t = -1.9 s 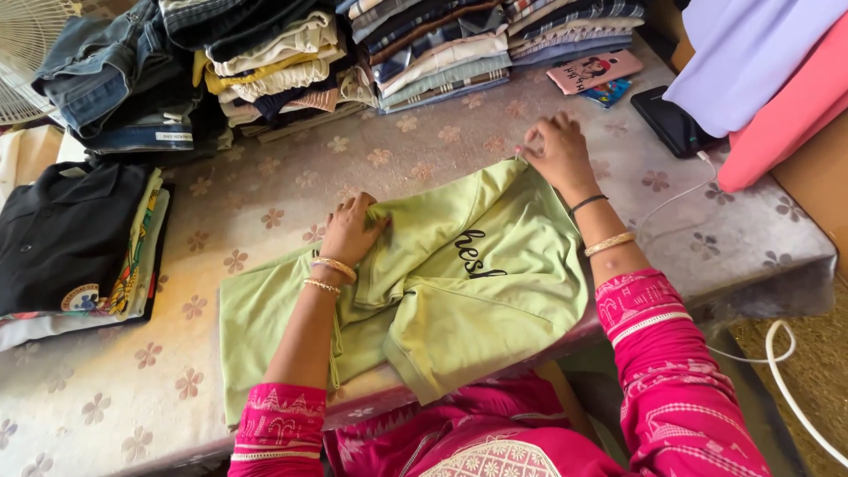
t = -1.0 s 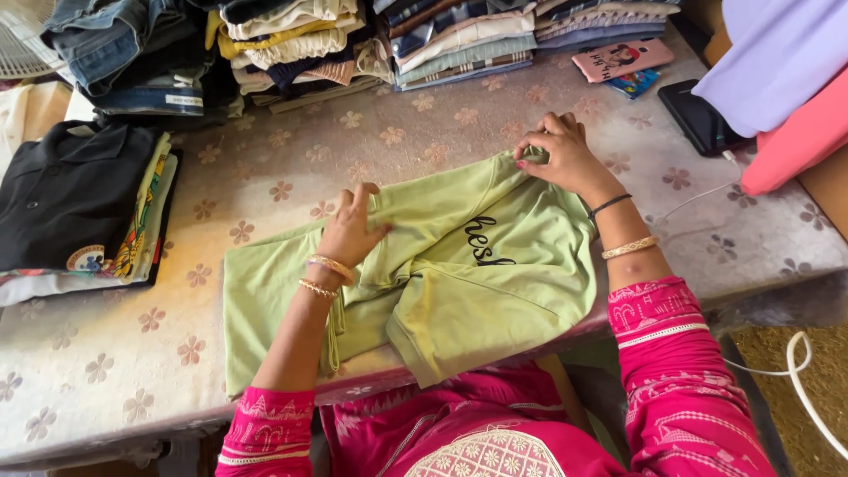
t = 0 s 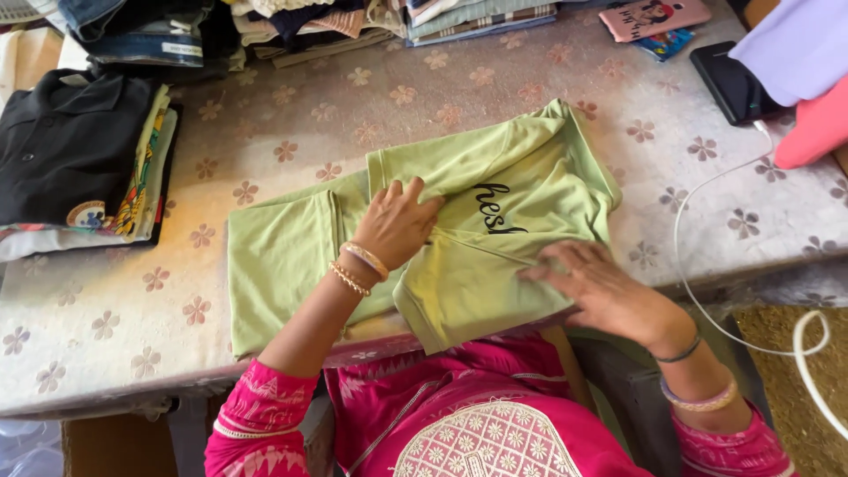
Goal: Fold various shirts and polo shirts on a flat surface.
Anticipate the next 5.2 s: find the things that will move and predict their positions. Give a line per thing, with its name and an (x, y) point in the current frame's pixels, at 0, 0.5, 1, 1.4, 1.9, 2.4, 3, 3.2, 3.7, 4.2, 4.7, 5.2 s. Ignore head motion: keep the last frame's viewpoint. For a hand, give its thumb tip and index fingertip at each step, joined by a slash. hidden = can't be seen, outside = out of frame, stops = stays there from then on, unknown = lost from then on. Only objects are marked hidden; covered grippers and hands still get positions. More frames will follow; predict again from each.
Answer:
light green polo shirt: (431, 241) (440, 244) (435, 243) (419, 236) (414, 236) (417, 231) (416, 235) (413, 233) (409, 234) (411, 229) stops
left hand: (434, 221)/(441, 202) (420, 302)/(464, 283) (421, 319)/(452, 307) (393, 178)/(387, 173) (431, 240)/(450, 223) (388, 268)/(414, 231) (367, 202)/(383, 190) (358, 196)/(374, 181) (357, 185)/(376, 168) (408, 267)/(447, 242) (379, 267)/(410, 253) (401, 204)/(407, 194)
right hand: (567, 326)/(518, 275) (620, 253)/(578, 221) (622, 262)/(587, 236) (580, 180)/(604, 184) (579, 193)/(593, 175) (566, 198)/(566, 192) (461, 230)/(465, 211) (466, 180)/(474, 168) (416, 218)/(412, 213) (556, 221)/(548, 174) (591, 212)/(581, 200) (602, 215)/(596, 205)

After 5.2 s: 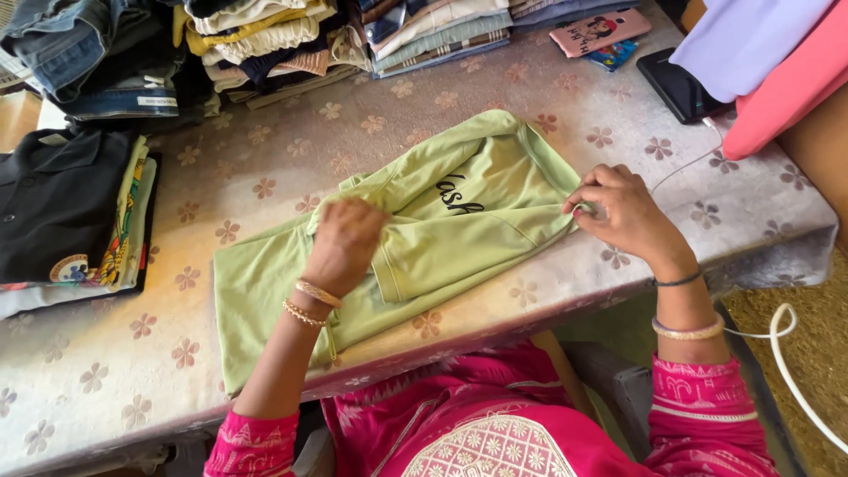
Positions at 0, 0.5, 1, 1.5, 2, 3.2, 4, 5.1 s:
left hand: (382, 228)/(387, 217) (357, 197)/(346, 192) (416, 245)/(395, 226) (405, 265)/(400, 225) (395, 272)/(389, 248) (395, 218)/(378, 186) (426, 247)/(407, 203) (447, 199)/(440, 191)
right hand: (576, 221)/(569, 212) (407, 272)/(390, 247) (408, 271)/(412, 248) (494, 148)/(493, 93) (554, 116)/(544, 121) (521, 155)/(529, 148) (592, 212)/(588, 206) (546, 197)/(552, 185)

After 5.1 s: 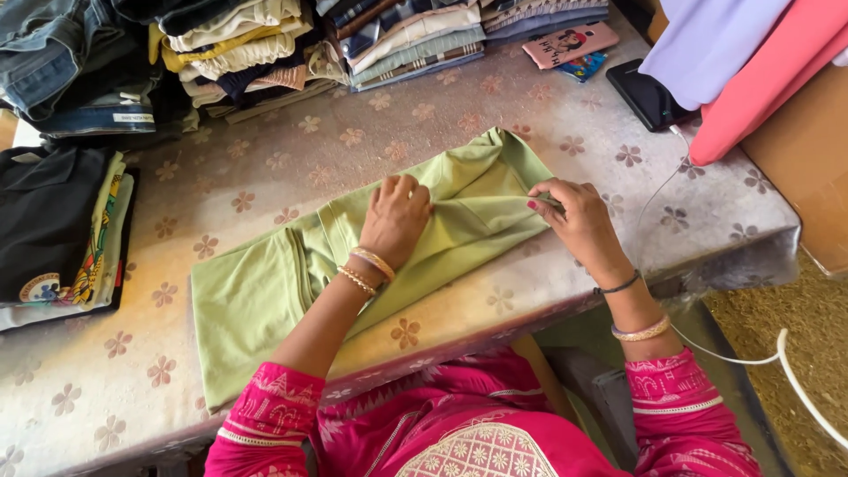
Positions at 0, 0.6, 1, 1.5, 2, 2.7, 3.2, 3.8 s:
light green polo shirt: (378, 262) (379, 261) (382, 264) (392, 250) (368, 271) (387, 259) (447, 222) (478, 213)
left hand: (431, 207)/(425, 199) (460, 219)/(455, 209) (458, 203)/(452, 200) (476, 232)/(455, 191) (276, 272)/(252, 252) (218, 261)/(214, 255) (463, 155)/(452, 130) (472, 262)/(458, 213)
right hand: (528, 204)/(535, 192) (541, 239)/(555, 220) (559, 248)/(562, 233) (583, 212)/(592, 208) (506, 231)/(503, 200) (392, 317)/(366, 270) (560, 150)/(507, 133) (539, 175)/(522, 153)

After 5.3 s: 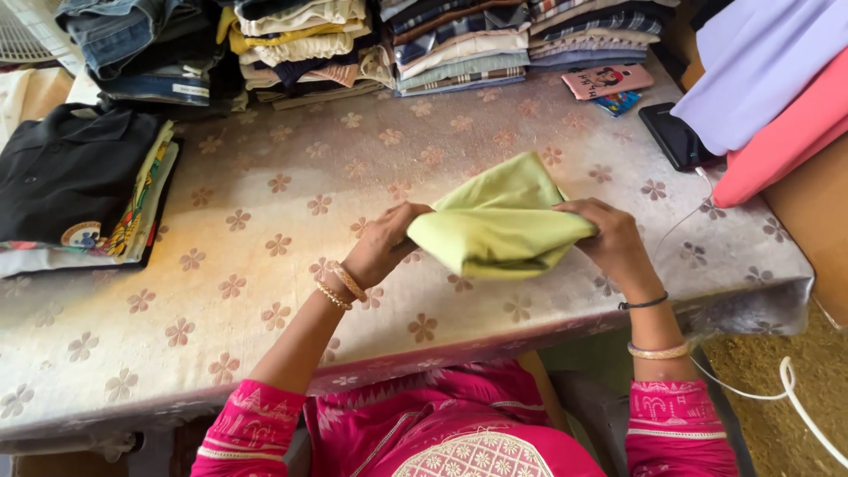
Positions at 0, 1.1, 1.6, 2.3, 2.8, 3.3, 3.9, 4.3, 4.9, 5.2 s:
light green polo shirt: (501, 223) (392, 234) (359, 243) (410, 225) (418, 230) (429, 230) (429, 230) (427, 227) (425, 233) (426, 236)
left hand: (427, 243)/(435, 221) (338, 195)/(318, 175) (308, 209)/(296, 216) (358, 285)/(353, 256) (340, 174)/(313, 156) (368, 184)/(377, 173) (362, 186)/(372, 180) (373, 150)/(371, 162) (401, 112)/(395, 107) (421, 133)/(408, 134)
right hand: (570, 239)/(554, 206) (454, 166)/(467, 173) (455, 165)/(475, 190) (441, 128)/(441, 126) (428, 146)/(435, 142) (433, 150)/(432, 136) (441, 144)/(436, 132) (438, 138)/(425, 127) (429, 155)/(423, 117) (432, 160)/(434, 122)

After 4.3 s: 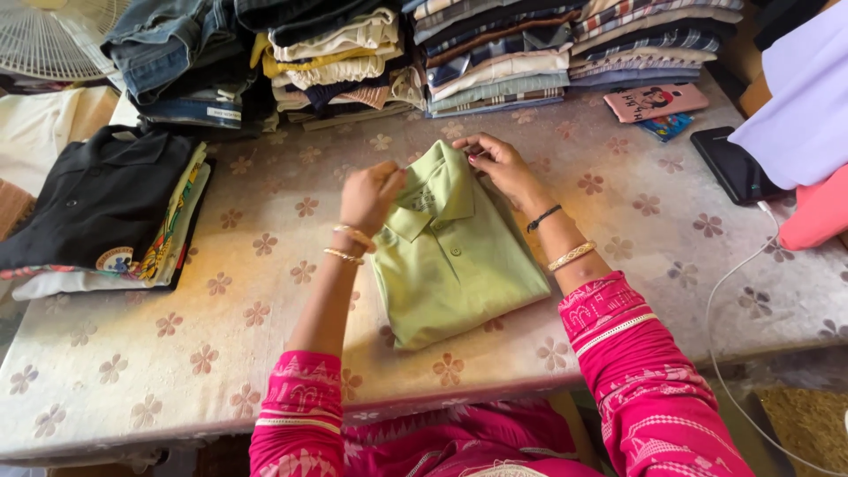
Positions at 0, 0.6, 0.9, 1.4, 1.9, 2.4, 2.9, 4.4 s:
light green polo shirt: (453, 249) (457, 253) (461, 256) (459, 256) (459, 253) (454, 256) (446, 248) (426, 244)
left hand: (402, 172)/(400, 183) (431, 134)/(425, 129) (451, 154)/(437, 153) (445, 164)/(441, 162) (443, 134)/(442, 141) (424, 127)/(423, 144) (369, 171)/(353, 173) (521, 320)/(542, 285)
right hand: (468, 159)/(454, 147) (458, 177)/(453, 139) (460, 182)/(464, 144) (475, 223)/(493, 215) (469, 211)/(467, 197) (473, 189)/(482, 174) (480, 194)/(474, 171) (489, 185)/(474, 165)

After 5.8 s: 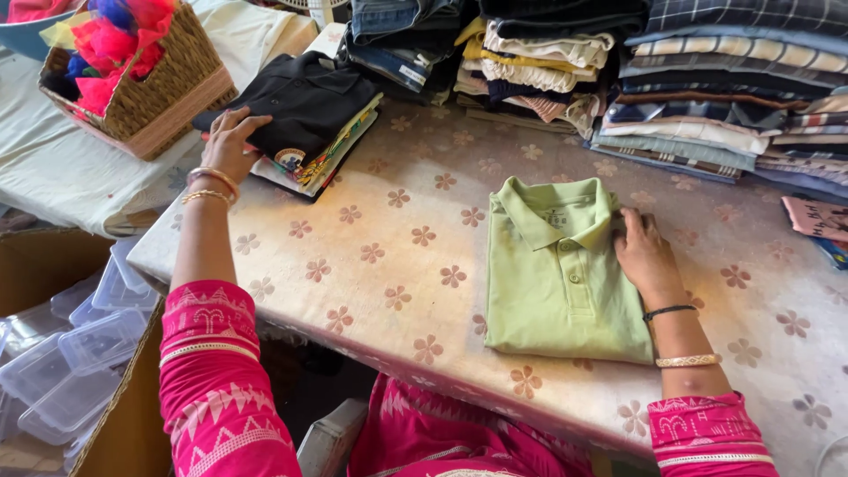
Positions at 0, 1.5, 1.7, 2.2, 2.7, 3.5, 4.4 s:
black polo shirt: (294, 106) (389, 253) (388, 248) (394, 240) (466, 205) (549, 266) (583, 265)
cream T-shirt with red lettering: (325, 156) (325, 156) (325, 156) (254, 156) (256, 138) (201, 136) (201, 83)
left hand: (254, 155)/(266, 116) (338, 239)/(312, 227) (341, 236)/(313, 206) (274, 179)/(253, 166) (277, 141)/(258, 125) (263, 118)/(220, 103) (259, 98)/(230, 88)
right hand: (619, 235)/(625, 210) (474, 253)/(472, 234) (429, 242)/(433, 210) (430, 231)/(423, 194) (487, 195)/(476, 141) (496, 225)/(490, 200) (338, 123)/(359, 108)

